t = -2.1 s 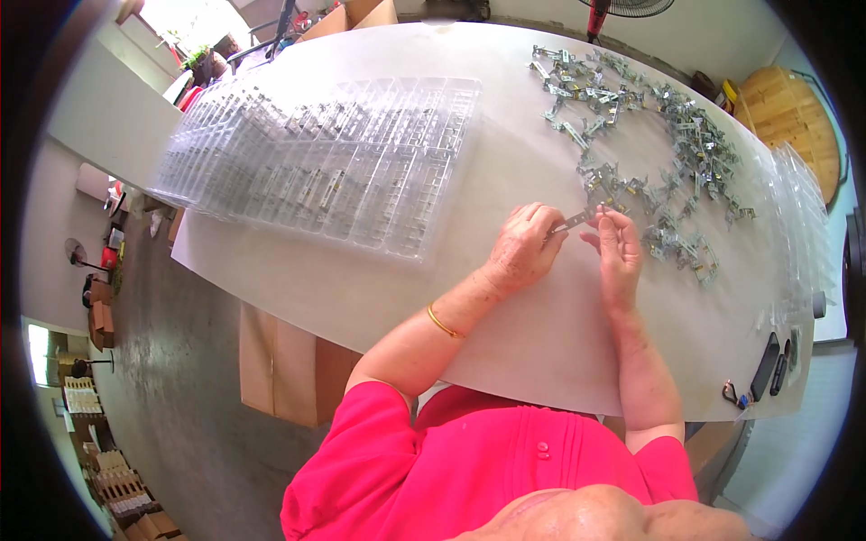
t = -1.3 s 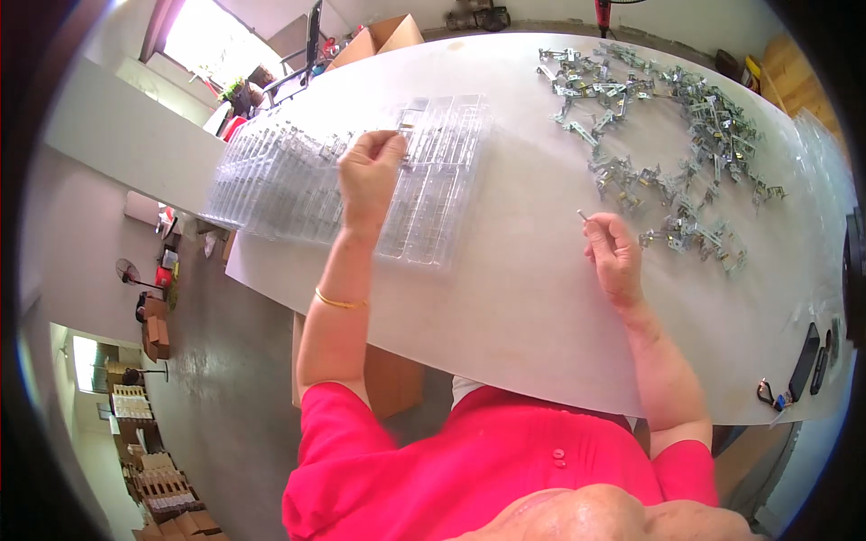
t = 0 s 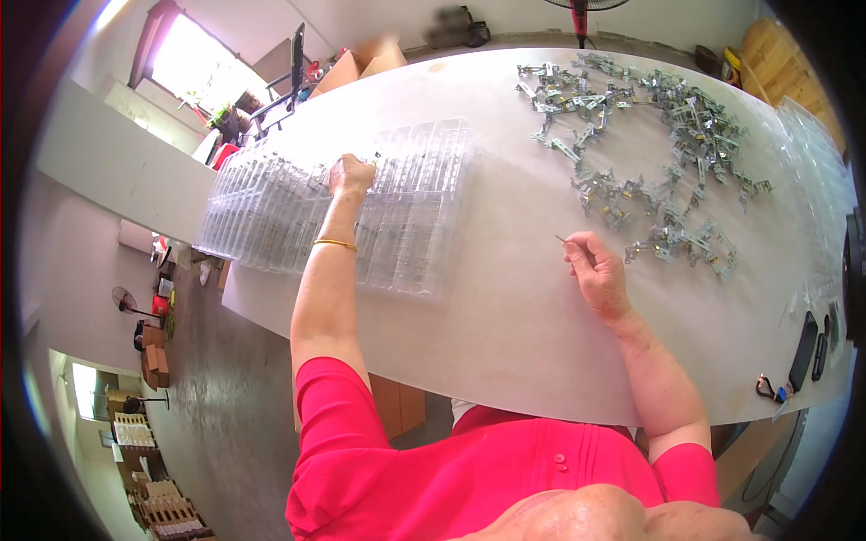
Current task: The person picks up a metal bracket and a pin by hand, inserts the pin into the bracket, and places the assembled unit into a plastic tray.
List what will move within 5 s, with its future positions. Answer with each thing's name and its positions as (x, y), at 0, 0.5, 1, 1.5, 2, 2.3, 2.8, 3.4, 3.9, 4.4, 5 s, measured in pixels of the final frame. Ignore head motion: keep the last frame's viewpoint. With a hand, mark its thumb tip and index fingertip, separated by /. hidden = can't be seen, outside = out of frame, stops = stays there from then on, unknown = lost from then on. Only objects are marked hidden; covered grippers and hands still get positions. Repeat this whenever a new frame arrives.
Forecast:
thin metal pin: (562, 239) (552, 248) (543, 264) (542, 264) (543, 264) (543, 265) (564, 250) (594, 223) (587, 227) (578, 225) (553, 211)
metal bracket: hidden hidden hidden (593, 183) (624, 183) (640, 193) (554, 195) (554, 262) (561, 247) (555, 223) (536, 211)
left hand: (365, 167)/(361, 168) (426, 143)/(419, 141) (593, 179)/(593, 179) (589, 178)/(581, 176) (622, 175)/(615, 178) (630, 175)/(626, 171) (529, 188)/(526, 195) (531, 272)/(512, 276) (558, 257)/(542, 255) (555, 240)/(541, 232) (540, 226)/(529, 211)
right hand: (568, 246)/(567, 248) (563, 256)/(562, 255) (557, 270)/(556, 268) (554, 270)/(555, 268) (556, 270)/(554, 269) (557, 269)/(556, 267) (571, 258)/(571, 258) (597, 234)/(592, 239) (593, 236)/(589, 240) (584, 236)/(581, 238) (559, 220)/(557, 224)

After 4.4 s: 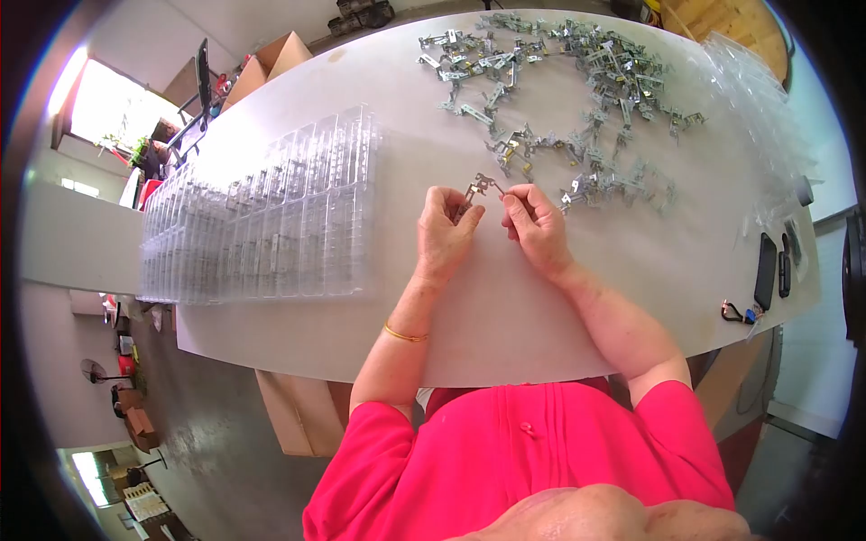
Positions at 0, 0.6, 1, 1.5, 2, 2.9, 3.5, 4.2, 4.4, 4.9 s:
thin metal pin: (499, 189) (470, 180) (473, 181) (472, 178) (483, 174) (476, 178) (482, 177) (493, 174) (482, 185) (490, 177)
metal bracket: (475, 191) (453, 183) (453, 183) (466, 189) (446, 184) (461, 186) (472, 192) (465, 193) (467, 198) (462, 185)
left hand: (478, 208)/(462, 203) (461, 197)/(446, 184) (457, 199)/(447, 181) (462, 203)/(460, 184) (456, 194)/(447, 182) (463, 201)/(457, 182) (469, 206)/(464, 186) (471, 204)/(464, 186) (477, 208)/(468, 189) (455, 192)/(459, 172)
right hand: (507, 199)/(505, 202) (478, 188)/(478, 192) (481, 191)/(480, 193) (477, 191)/(477, 187) (489, 183)/(490, 184) (487, 185)/(486, 184) (493, 184)/(482, 185) (496, 183)/(496, 179) (485, 195)/(487, 191) (502, 175)/(497, 173)

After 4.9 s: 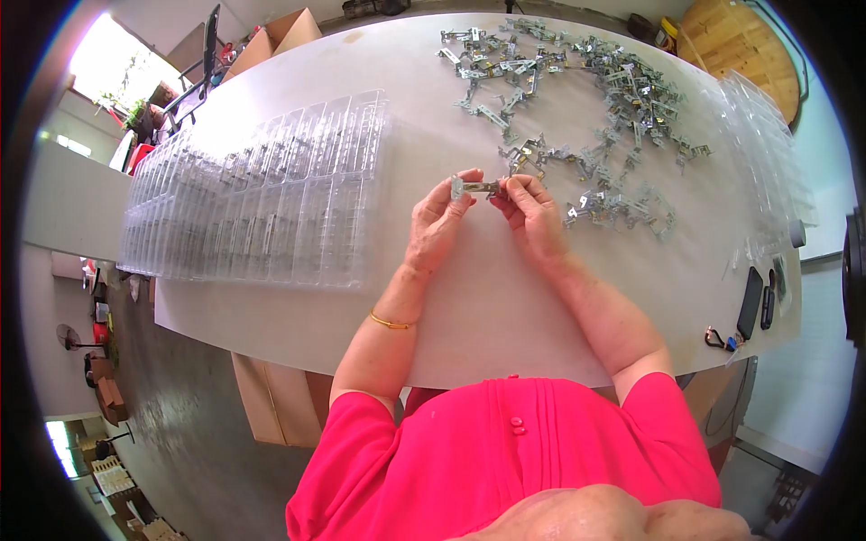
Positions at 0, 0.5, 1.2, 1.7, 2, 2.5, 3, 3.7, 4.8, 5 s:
thin metal pin: (503, 183) (478, 190) (481, 187) (490, 184) (503, 172) (484, 186) (484, 189) (490, 184) (485, 190) (486, 197)
metal bracket: (475, 187) (470, 186) (477, 195) (485, 201) (488, 205) (473, 187) (486, 200) (482, 202) (480, 177) (484, 179)
left hand: (468, 194)/(474, 173) (458, 187)/(469, 199) (471, 194)/(468, 206) (486, 206)/(476, 211) (484, 204)/(480, 215) (457, 186)/(468, 203) (478, 202)/(474, 211) (485, 207)/(476, 204) (482, 206)/(477, 174) (485, 209)/(480, 175)
right hand: (516, 182)/(511, 179) (486, 201)/(486, 203) (489, 199)/(493, 188) (493, 194)/(494, 194) (504, 182)/(505, 184) (491, 193)/(491, 201) (503, 186)/(492, 189) (498, 184)/(491, 189) (502, 193)/(498, 189) (499, 203)/(496, 203)

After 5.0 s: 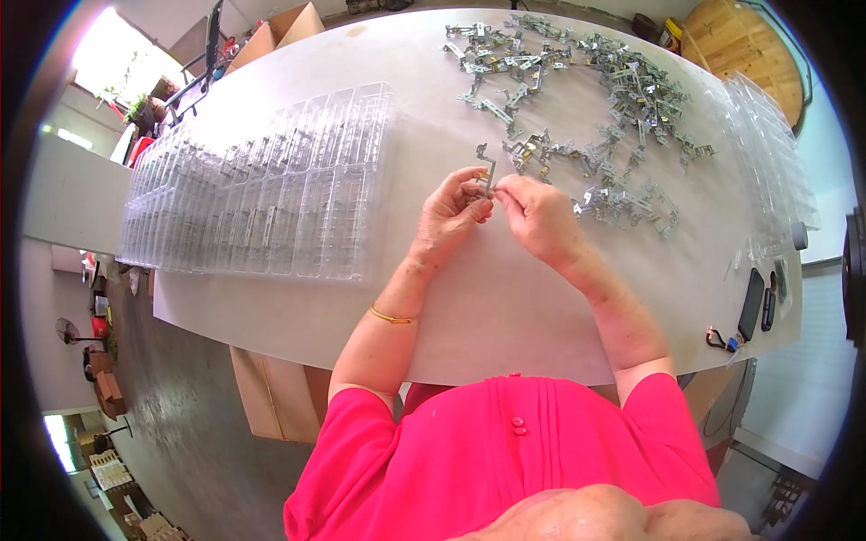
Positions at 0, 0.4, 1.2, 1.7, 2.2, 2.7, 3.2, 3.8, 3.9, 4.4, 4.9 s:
thin metal pin: (490, 191) (492, 181) (507, 162) (487, 184) (478, 193) (479, 196) (459, 227) (468, 235) (469, 237) (477, 243) (485, 217)
metal bracket: (489, 173) (481, 171) (502, 194) (387, 165) (283, 204) (294, 214) hidden hidden hidden hidden hidden
metal bracket: hidden hidden hidden hidden hidden hidden (538, 160) (547, 157) (545, 155) (540, 150) (460, 177)
left hand: (488, 203)/(484, 169) (478, 196)/(476, 169) (498, 210)/(484, 204) (383, 188)/(375, 187) (280, 218)/(275, 229) (295, 222)/(284, 233) (362, 191)/(349, 194) (549, 182)/(537, 174) (553, 186)/(539, 173) (546, 173)/(532, 157) (461, 200)/(455, 194)
right hand: (503, 197)/(500, 197) (507, 187)/(506, 186) (516, 166)/(510, 168) (496, 190)/(493, 193) (488, 199)/(490, 201) (488, 201)/(490, 203) (475, 226)/(475, 222) (475, 245)/(461, 232) (481, 242)/(467, 230) (471, 241)/(462, 236) (490, 217)/(485, 220)

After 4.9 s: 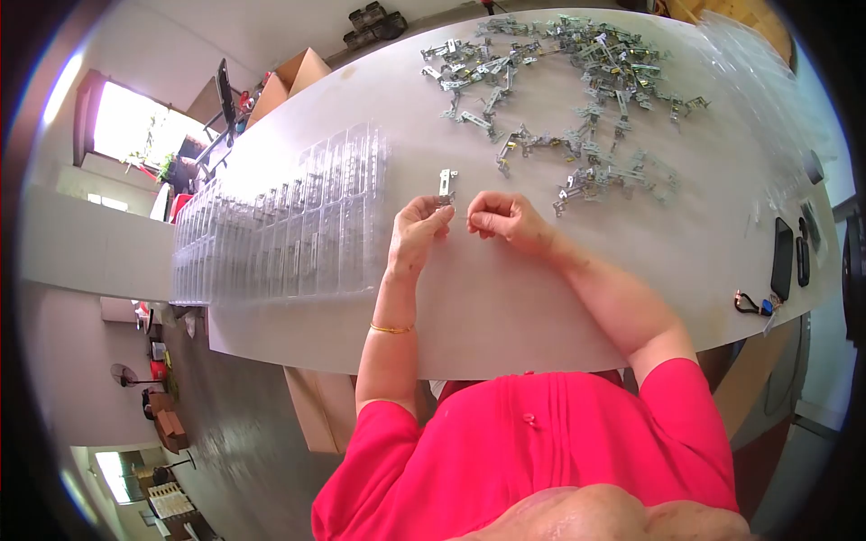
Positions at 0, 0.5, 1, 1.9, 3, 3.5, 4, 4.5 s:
thin metal pin: (468, 219) (471, 184) (469, 180) (470, 184) (473, 186) (473, 188) (481, 182) (487, 171)
metal bracket: (445, 188) (441, 186) (454, 184) (460, 195) (457, 188) (471, 200) (462, 198) (460, 190)
left hand: (450, 208)/(447, 204) (442, 195)/(420, 192) (444, 187)/(453, 190) (462, 198)/(463, 199) (445, 192)/(452, 192) (462, 201)/(467, 201) (457, 196)/(467, 200) (436, 189)/(456, 179)
right hand: (472, 218)/(470, 221) (479, 191)/(475, 197) (482, 189)/(476, 192) (476, 194)/(475, 192) (478, 193)/(481, 192) (486, 192)/(476, 193) (488, 184)/(484, 186) (494, 175)/(488, 177)

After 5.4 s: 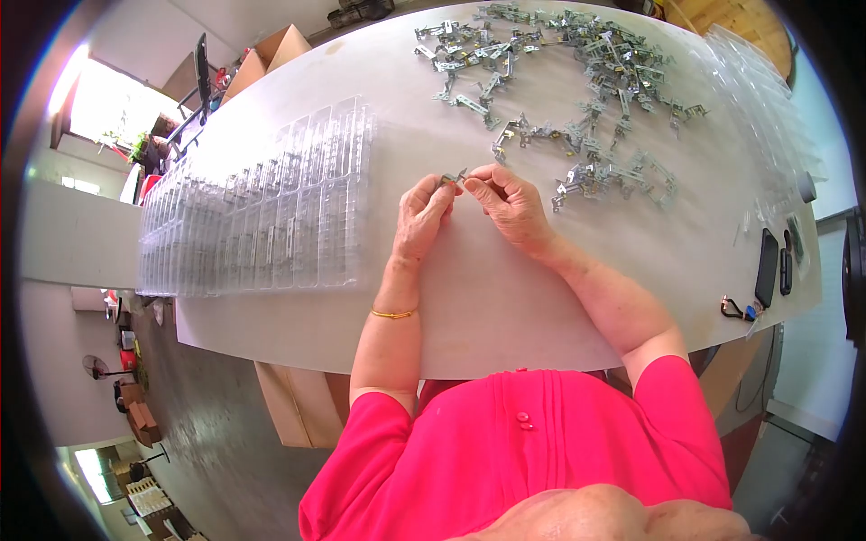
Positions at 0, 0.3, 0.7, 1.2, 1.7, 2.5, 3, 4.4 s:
thin metal pin: (460, 181) (463, 176) (462, 178) (477, 161) (467, 170) (471, 169) (479, 161) (473, 169)
metal bracket: (452, 180) (451, 181) (453, 192) (451, 178) (450, 174) (470, 201) (461, 190) (452, 173)
left hand: (451, 185)/(458, 194) (447, 183)/(453, 193) (461, 191)/(456, 199) (445, 184)/(456, 194) (442, 183)/(454, 192) (472, 203)/(462, 210) (461, 195)/(459, 190) (452, 183)/(444, 182)
right hand: (470, 186)/(470, 186) (472, 184)/(472, 178) (472, 186)/(472, 181) (481, 172)/(481, 172) (474, 179)/(473, 180) (475, 175)/(471, 175) (485, 165)/(479, 168) (483, 178)/(484, 178)

